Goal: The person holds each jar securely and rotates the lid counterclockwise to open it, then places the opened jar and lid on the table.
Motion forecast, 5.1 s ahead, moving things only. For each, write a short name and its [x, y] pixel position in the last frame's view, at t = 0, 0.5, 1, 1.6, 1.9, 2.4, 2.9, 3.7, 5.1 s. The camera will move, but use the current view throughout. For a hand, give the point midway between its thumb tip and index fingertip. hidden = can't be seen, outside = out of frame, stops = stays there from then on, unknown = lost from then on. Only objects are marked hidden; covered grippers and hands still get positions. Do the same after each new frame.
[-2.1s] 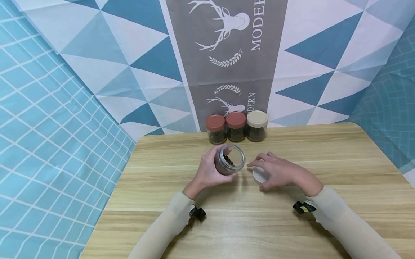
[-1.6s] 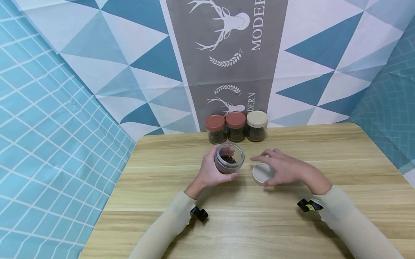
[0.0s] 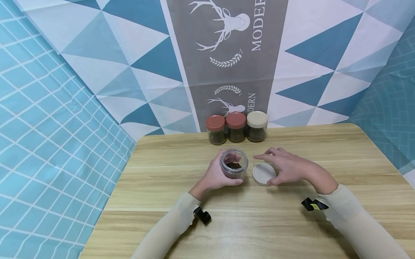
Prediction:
left hand: [236, 168] [237, 170] [238, 171] [238, 172] [237, 172] [237, 164] [232, 158] [212, 157] [211, 161]
right hand: [257, 173] [257, 173] [257, 173] [257, 173] [258, 173] [258, 173] [258, 173] [260, 172] [259, 144]

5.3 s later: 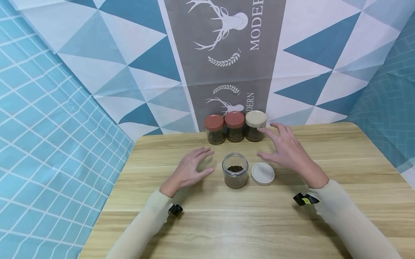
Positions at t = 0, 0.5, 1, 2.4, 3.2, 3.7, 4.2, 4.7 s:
glass jar with beige lid: [255, 126] [255, 126] [255, 126] [254, 126] [254, 127] [254, 127] [256, 124] [257, 116]
right hand: [256, 141] [251, 131] [246, 120] [243, 119] [244, 120] [245, 120] [247, 115] [249, 108]

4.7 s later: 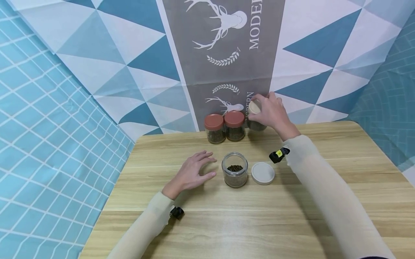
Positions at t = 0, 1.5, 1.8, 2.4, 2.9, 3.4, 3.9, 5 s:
glass jar with beige lid: [257, 115] [255, 110] [255, 111] [253, 116] [249, 124] [248, 132] [245, 138] [243, 143]
left hand: [212, 168] [211, 169] [211, 168] [211, 168] [212, 167] [211, 168] [209, 161] [214, 149]
right hand: [248, 107] [253, 99] [253, 101] [251, 107] [246, 116] [247, 125] [244, 132] [242, 136]

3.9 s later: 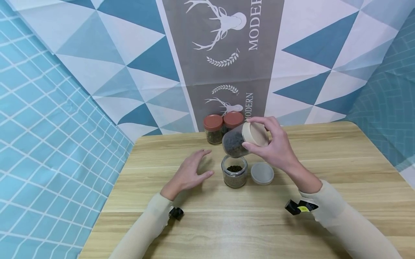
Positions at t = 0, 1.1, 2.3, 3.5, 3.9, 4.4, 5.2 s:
glass jar with beige lid: [244, 139] [243, 143] [240, 148] [239, 146] [238, 146] [238, 148] [237, 149]
left hand: [209, 161] [213, 149] [235, 149] [234, 148] [234, 148] [234, 149] [234, 152]
right hand: [244, 132] [242, 136] [236, 142] [236, 140] [239, 134] [235, 142] [237, 151]

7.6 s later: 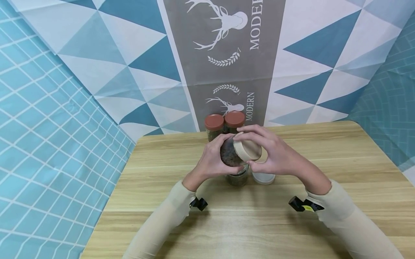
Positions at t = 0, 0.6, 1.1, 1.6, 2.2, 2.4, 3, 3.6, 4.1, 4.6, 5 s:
right hand: [240, 152] [241, 146] [242, 134] [237, 143] [235, 148] [237, 153] [239, 152] [240, 141] [237, 145] [238, 147] [240, 153]

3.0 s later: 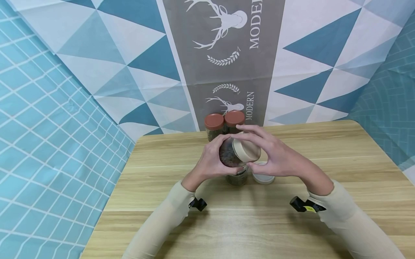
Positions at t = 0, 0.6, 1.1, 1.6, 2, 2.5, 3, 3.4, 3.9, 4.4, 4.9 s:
right hand: [238, 151] [240, 141] [236, 145] [238, 146] [239, 152] [241, 154] [241, 148] [243, 136] [237, 144] [237, 147] [238, 151]

